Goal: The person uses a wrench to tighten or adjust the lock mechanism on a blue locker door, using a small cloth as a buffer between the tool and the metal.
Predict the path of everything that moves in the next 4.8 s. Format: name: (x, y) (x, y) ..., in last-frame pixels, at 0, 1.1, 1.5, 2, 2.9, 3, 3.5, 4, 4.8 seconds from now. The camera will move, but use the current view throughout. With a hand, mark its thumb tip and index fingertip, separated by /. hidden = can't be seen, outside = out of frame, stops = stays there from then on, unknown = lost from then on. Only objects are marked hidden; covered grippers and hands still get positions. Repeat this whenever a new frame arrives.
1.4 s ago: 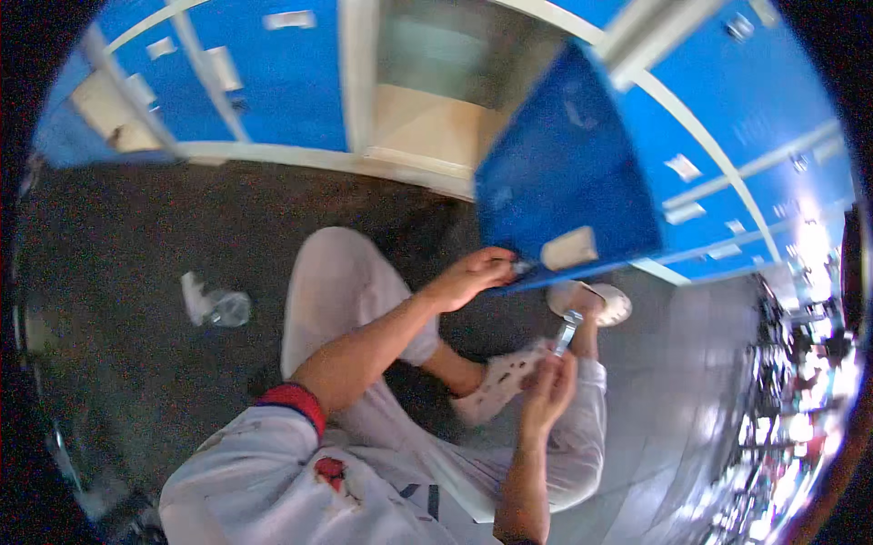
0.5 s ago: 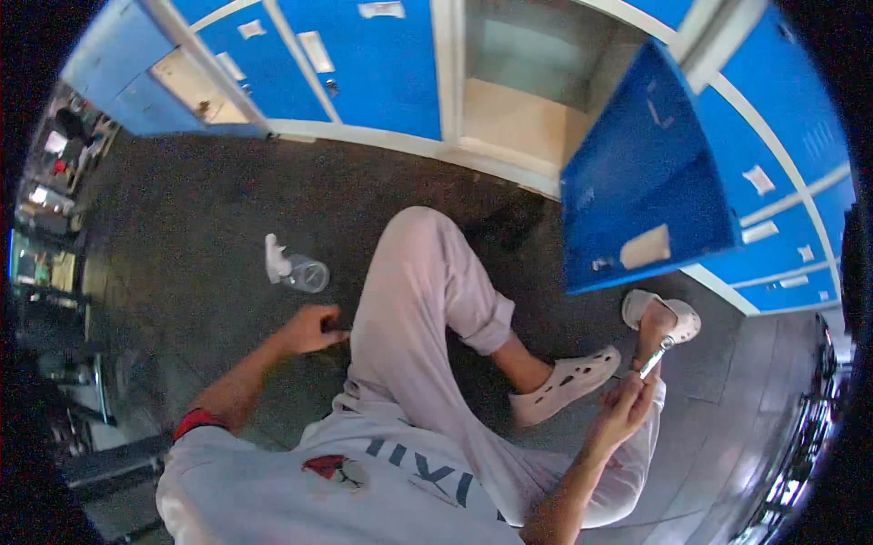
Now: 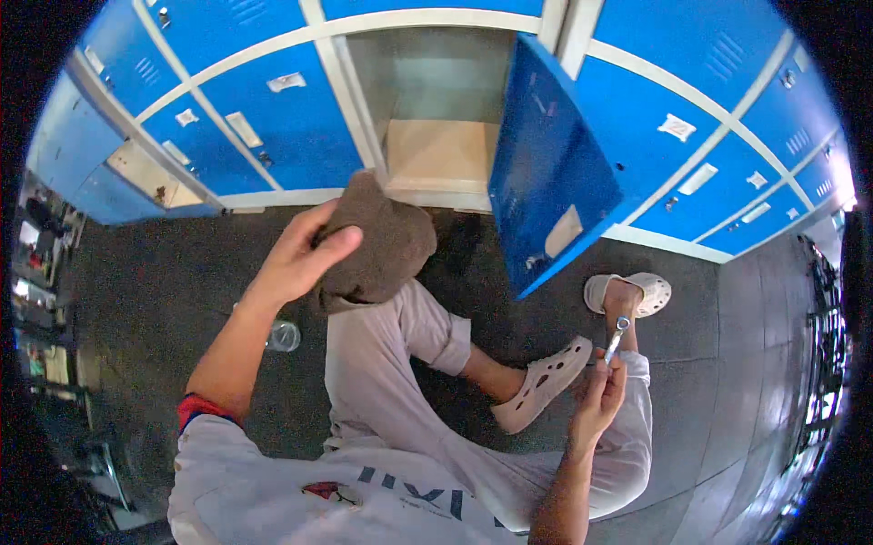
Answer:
small silver wrench: (615, 341) (579, 316) (619, 265) (606, 277) (560, 284) (559, 280) (560, 275) (555, 276) (542, 277)
dark olive cloth: (378, 248) (512, 295) (540, 283) (547, 287) (531, 298) (532, 300) (530, 304) (534, 269) (520, 264)
blue locker door numbered 12: (548, 170) (569, 169) (587, 163) (580, 162) (578, 164) (580, 161) (578, 161) (571, 163) (565, 166)
left hand: (354, 229)/(362, 215) (510, 272)/(513, 258) (528, 264)/(524, 246) (551, 264)/(557, 271) (552, 267)/(557, 269) (551, 267)/(556, 271) (549, 268)/(551, 277) (557, 280)/(547, 268) (552, 285)/(536, 276)
right hand: (603, 358)/(600, 350) (576, 335)/(573, 331) (604, 273)/(605, 255) (593, 286)/(592, 270) (565, 302)/(567, 304) (564, 297)/(569, 302) (565, 289)/(573, 297) (561, 286)/(562, 302) (542, 287)/(554, 289)

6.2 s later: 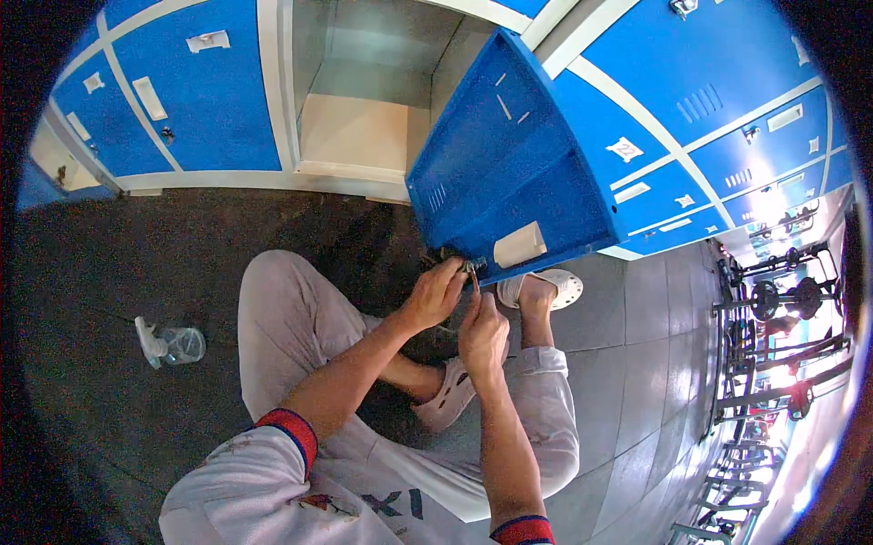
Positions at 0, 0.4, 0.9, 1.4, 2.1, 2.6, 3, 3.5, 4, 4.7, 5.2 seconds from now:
small silver wrench: (475, 282) (470, 280) (532, 278) (475, 239) (391, 213) (494, 260) (503, 265) (496, 265) (511, 266) (519, 271) (505, 267)
dark olive cloth: (443, 263) (439, 260) (395, 280) (140, 451) (165, 436) stops
blue locker door numbered 12: (507, 170) (506, 166) (484, 168) (457, 169) (395, 138) (368, 89) (376, 90) (371, 89) (386, 86) stops
left hand: (459, 271)/(461, 262) (463, 272)/(463, 265) (358, 206)/(370, 212) unknown
right hand: (477, 292)/(477, 307) (473, 290)/(472, 305) (521, 282)/(505, 284) (463, 249)/(454, 256) (376, 218)/(377, 222) (476, 261)/(467, 251) (485, 266)/(476, 258) (477, 264)/(466, 257) (494, 263)/(480, 257) (497, 268)/(490, 261) (483, 265)/(472, 262)

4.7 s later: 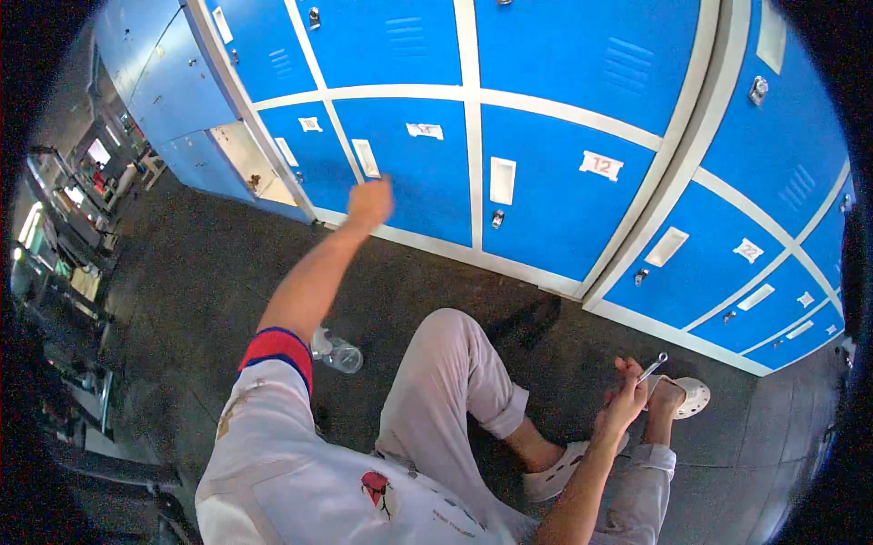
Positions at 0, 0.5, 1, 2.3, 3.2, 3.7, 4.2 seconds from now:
small silver wrench: (651, 369) (640, 364) (624, 369) (543, 309) (506, 291) stops
blue locker door with crumpled label: (412, 170) (409, 170) (401, 199) (511, 209) (468, 216) (475, 208) (472, 206)
left hand: (386, 188)/(382, 183) (357, 176)/(366, 165) (319, 243)/(331, 235) (507, 303)/(509, 290) (467, 292)/(466, 289) (479, 300)/(474, 291) (477, 301)/(474, 291)
right hand: (633, 364)/(628, 357) (622, 359)/(614, 356) (609, 367)/(603, 360) (514, 310)/(523, 296) (485, 315)/(504, 287) (491, 315)/(506, 296) (493, 319)/(503, 296)

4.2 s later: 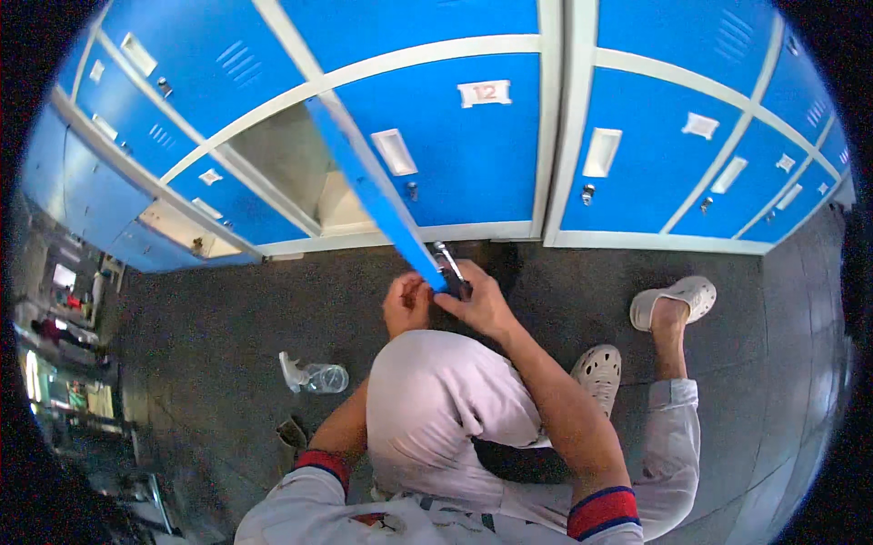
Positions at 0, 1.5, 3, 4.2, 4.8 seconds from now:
small silver wrench: (450, 263) (468, 263) (435, 265) hidden hidden
blue locker door with crumpled label: (375, 191) (404, 182) (349, 207) (415, 180) (412, 179)
left hand: (425, 281)/(420, 271) (437, 278)/(429, 267) (406, 282)/(399, 272) (410, 282)/(407, 272) (429, 282)/(425, 276)

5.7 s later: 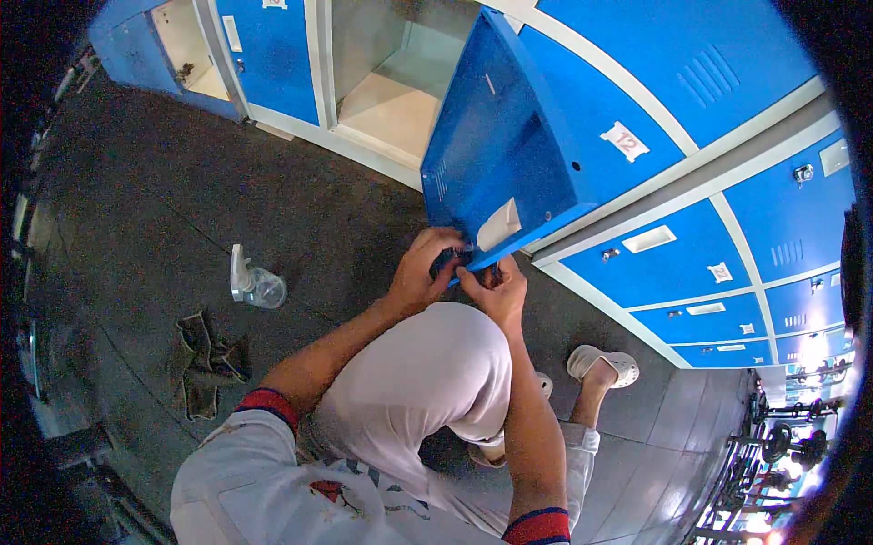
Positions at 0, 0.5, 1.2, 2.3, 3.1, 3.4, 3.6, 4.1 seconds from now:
right hand: (463, 267)/(478, 257) (460, 269)/(475, 256) (456, 268)/(473, 255) (471, 255)/(488, 246) stops

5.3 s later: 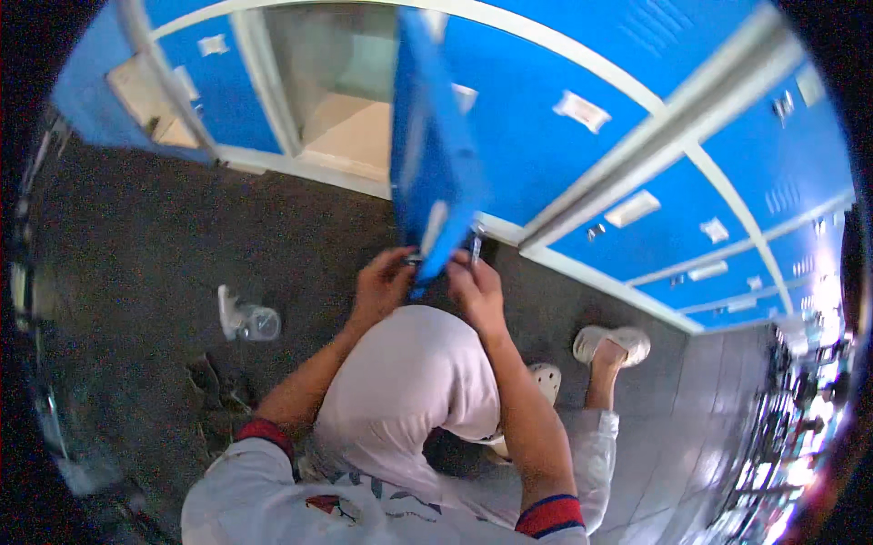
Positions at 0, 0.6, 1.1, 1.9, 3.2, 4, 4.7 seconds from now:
small silver wrench: (475, 247) (433, 225) (455, 264) (524, 264) (559, 328) (496, 266) (476, 291)
dark olive cloth: (216, 402) (216, 402) (216, 402) (216, 402) (358, 344) (441, 284) (440, 269)
blue locker door with crumpled label: (434, 150) (376, 158) (429, 156) (474, 144) (459, 157) (454, 149) (453, 141)
left hand: (408, 264)/(411, 248) (379, 260)/(378, 246) (402, 260)/(406, 252) (464, 263)/(466, 252) (337, 326)/(338, 332) (428, 261)/(433, 248) (433, 257)/(442, 242)
right hand: (451, 264)/(444, 250) (416, 242)/(414, 237) (429, 292)/(433, 261) (491, 270)/(505, 251) (548, 346)/(549, 330) (488, 273)/(495, 271) (483, 300)/(482, 296)

